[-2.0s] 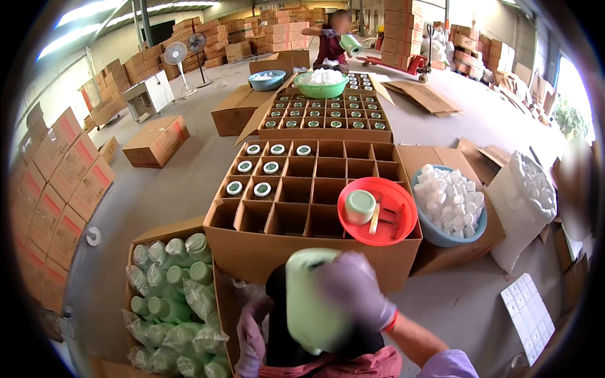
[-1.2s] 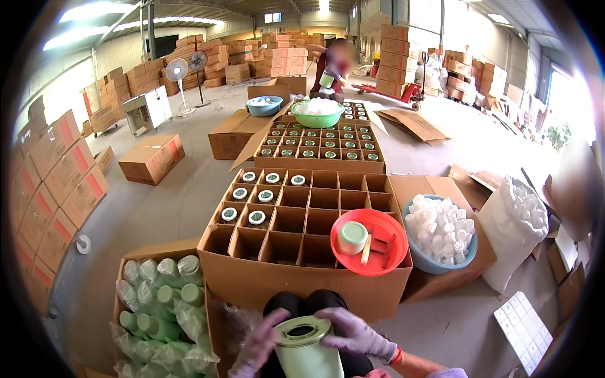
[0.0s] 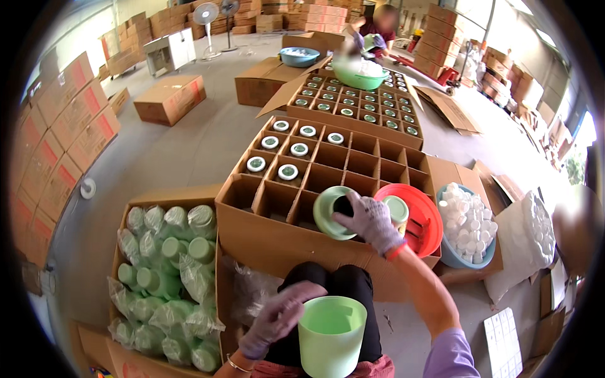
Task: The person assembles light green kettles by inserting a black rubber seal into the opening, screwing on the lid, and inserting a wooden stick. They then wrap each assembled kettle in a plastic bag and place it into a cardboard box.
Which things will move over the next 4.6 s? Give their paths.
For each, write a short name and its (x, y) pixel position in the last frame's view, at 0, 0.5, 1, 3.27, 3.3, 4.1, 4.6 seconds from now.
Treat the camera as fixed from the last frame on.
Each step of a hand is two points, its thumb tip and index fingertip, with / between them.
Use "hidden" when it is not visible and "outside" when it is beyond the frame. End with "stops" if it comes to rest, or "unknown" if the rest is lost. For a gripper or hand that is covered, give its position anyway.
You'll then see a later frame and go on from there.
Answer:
green kettle base with black screw plug: (337, 213) (350, 215) (350, 215) (350, 215) (350, 215) (312, 244) (318, 254)
silver glass flask liner: (287, 173) (287, 177) (289, 207) (331, 321) (329, 321) (330, 330) (330, 330)
left hand: (308, 308)/(318, 294) (287, 287)/(297, 274) (254, 216)/(289, 205) (330, 321)/(313, 304) (329, 321)/(311, 306) (307, 265)/(300, 240) (330, 290)/(313, 245)
right hand: (332, 217)/(350, 198) (285, 184)/(278, 176) (312, 223)/(297, 194) (349, 349)/(355, 344) (353, 346)/(360, 343) (323, 247)/(321, 236) (318, 279)/(322, 246)

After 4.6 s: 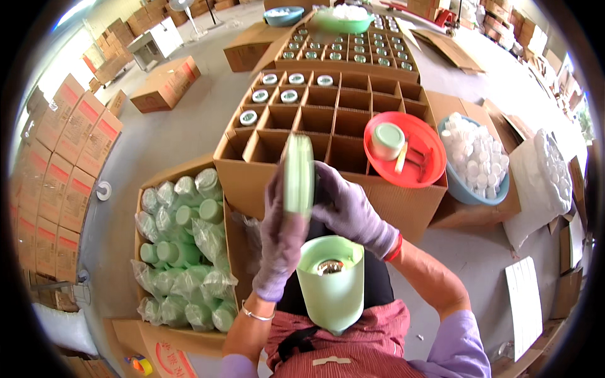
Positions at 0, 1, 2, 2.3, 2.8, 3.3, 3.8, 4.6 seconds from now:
light green kettle body: (332, 283) (351, 296) (360, 235) (345, 224) (340, 229) (303, 236) (288, 242) (315, 239)
green kettle base with black screw plug: (299, 180) (365, 270) (421, 244) (402, 220) (403, 228) (350, 217) (317, 228) (368, 233)
red two-pronged wrench: (421, 163) (421, 163) (421, 163) (421, 163) (421, 163) (421, 163) (431, 154) (379, 222)
left hand: (312, 214)/(294, 173) (304, 256)/(314, 240) (339, 229)/(347, 218) (325, 225)/(331, 212) (322, 234)/(325, 222) (255, 220)/(259, 213) (251, 218)/(256, 219) (279, 234)/(281, 224)
right hand: (307, 208)/(307, 175) (357, 279)/(342, 239) (401, 213)/(391, 192) (399, 194)/(377, 182) (377, 212)/(371, 186) (363, 227)/(353, 195) (430, 156)/(431, 148) (359, 208)/(365, 226)

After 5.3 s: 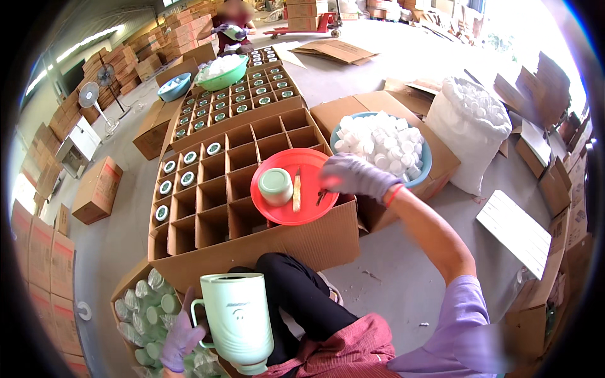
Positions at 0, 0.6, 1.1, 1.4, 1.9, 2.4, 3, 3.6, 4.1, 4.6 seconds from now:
light green kettle body: (236, 319) (216, 287) (211, 264) (205, 270) (199, 267) (197, 267) (202, 267) (273, 297) (295, 336) (295, 340)
green kettle base with black screw plug: (233, 276) hidden hidden hidden hidden hidden hidden (284, 340) hidden hidden
light green cup lid: (275, 186) (275, 186) (275, 186) (275, 186) (277, 180) (233, 276) (254, 274) (236, 245) (266, 304) (265, 304)
white plastic stopper: hidden (372, 140) (253, 256) (250, 252) (237, 245) hidden hidden hidden hidden hidden
clear plastic bag: hidden hidden hidden hidden hidden hidden hidden (123, 338) (145, 330) (115, 313)
left hand: (207, 324)/(192, 286) (203, 320)/(211, 302) (220, 303)/(220, 288) (220, 308)/(213, 292) (207, 302)/(210, 288) (206, 306)/(208, 295) (202, 306)/(195, 288) (239, 313)/(215, 294) (170, 329)/(170, 327) (118, 332)/(115, 315)
right hand: (328, 188)/(324, 180) (364, 140)/(372, 134) (256, 269)/(247, 240) (247, 260)/(246, 237) (274, 197)/(269, 168) (251, 308)/(231, 276) (262, 287)/(261, 306) (246, 222)/(237, 238) (246, 288)/(252, 289) (217, 282)/(213, 273)

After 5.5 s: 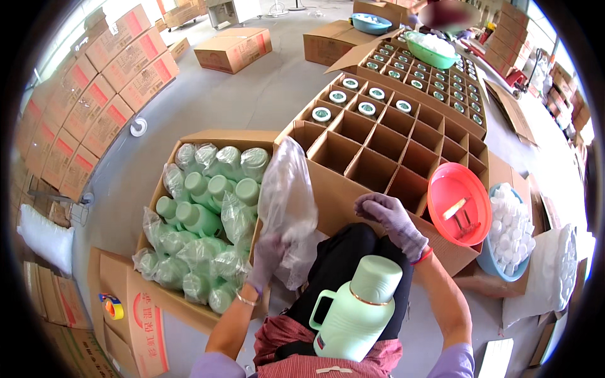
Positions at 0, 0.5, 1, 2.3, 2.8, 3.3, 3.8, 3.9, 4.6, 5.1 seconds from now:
light green kettle body: (352, 321) (352, 321) (349, 317) (246, 293) (210, 204) (208, 223) stops
light green cup lid: (376, 279) (376, 279) (361, 285) hidden hidden hidden hidden hidden hidden hidden
clear plastic bag: (286, 194) (343, 198) (383, 280) (237, 299) (208, 202) (208, 221) stops
light green kettle body: (203, 222) (203, 222) (203, 222) (203, 222) (203, 222) (194, 215) (193, 216) (182, 211) (338, 334) (347, 323)
light green cup lid: (188, 214) (188, 214) (188, 214) (188, 214) (188, 214) (186, 210) (183, 207) (170, 198) (355, 284) (468, 190)
left hand: (293, 245)/(283, 239) (286, 198)/(300, 204) (293, 311)/(311, 299) (246, 307)/(252, 297) (225, 227)/(220, 223) (186, 214)/(190, 214) (185, 214)/(189, 221) (183, 214)/(175, 218) (372, 255)/(387, 251) (351, 292)/(355, 260)
right hand: (365, 203)/(356, 202) (394, 210)/(397, 196) (367, 357)/(368, 351) (314, 317)/(306, 306) (325, 267)/(317, 253) (332, 264)/(326, 253) (329, 264)/(325, 254) (328, 264)/(323, 255) (341, 315)/(363, 263) (460, 192)/(466, 188)

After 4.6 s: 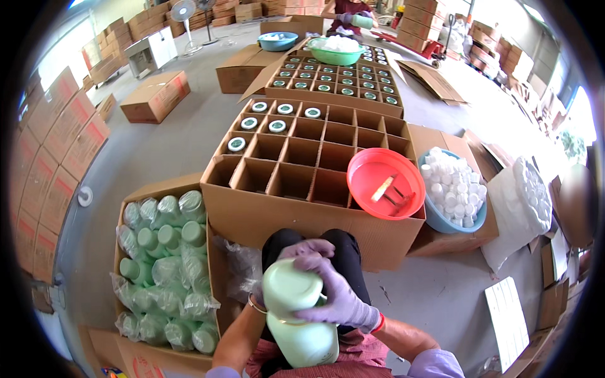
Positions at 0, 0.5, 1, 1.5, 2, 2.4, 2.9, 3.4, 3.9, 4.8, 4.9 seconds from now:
light green kettle body: (304, 335) (305, 326) (283, 297) (287, 240) (235, 193) (220, 189) (223, 194) (242, 202) (258, 206) (264, 207) (264, 207)
light green cup lid: (291, 285) (376, 169) stops
knife with pale handle: (382, 189) (382, 189) (394, 194) (367, 252) (313, 253) (304, 260) (317, 307) (311, 322) (314, 316) (319, 302) (318, 303)
left hand: (311, 258)/(326, 250) (299, 295)/(299, 266) (261, 326)/(274, 246) (309, 270)/(284, 213) (286, 248)/(289, 221) (275, 248)/(274, 246) (269, 249)/(247, 243) (287, 248)/(258, 248) (297, 253)/(263, 244) (298, 243)/(257, 220) (300, 243)/(260, 221)
right hand: (295, 317)/(295, 266) (383, 173)/(389, 168) (392, 175)/(396, 179) (368, 254)/(356, 237) (320, 267)/(324, 260) (304, 269)/(311, 269) (281, 279)/(276, 302) (295, 306)/(276, 309) (295, 278)/(277, 299) (288, 268)/(297, 273) (286, 270)/(296, 274)

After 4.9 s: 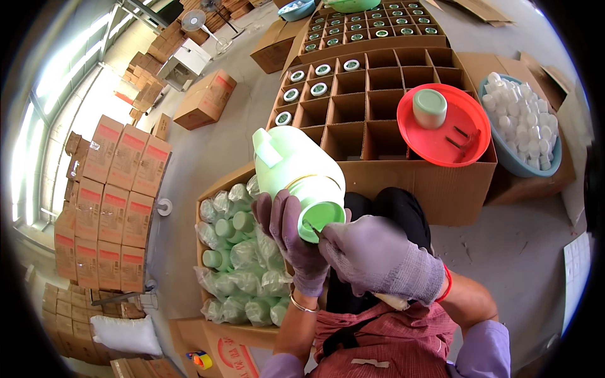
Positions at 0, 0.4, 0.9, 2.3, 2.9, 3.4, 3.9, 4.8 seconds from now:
light green kettle body: (301, 180) (302, 185) (364, 257) (373, 260) (373, 260) (373, 260) (359, 282) (322, 274)
knife with pale handle: (364, 279) (426, 199) (462, 130) stops
green kettle base with black screw plug: hidden hidden (360, 219) (357, 173) (364, 116) stops
silver glass flask liner: (284, 119) (284, 119) (284, 119) (284, 119) (286, 123) (288, 157) (330, 242) (343, 267)
left hand: (346, 211)/(288, 198) (296, 233)/(239, 205) (322, 260)/(329, 245) (368, 205)/(363, 178) (300, 194)/(302, 182) (275, 162)/(299, 143) (322, 254)/(324, 216) (319, 285)/(319, 269)
right hand: (323, 245)/(337, 248) (441, 120)/(448, 123) (367, 261)/(371, 225) (353, 163)/(347, 151) (288, 129)/(280, 123) (304, 175)/(281, 137) (415, 304)/(417, 263) (329, 302)/(327, 235)

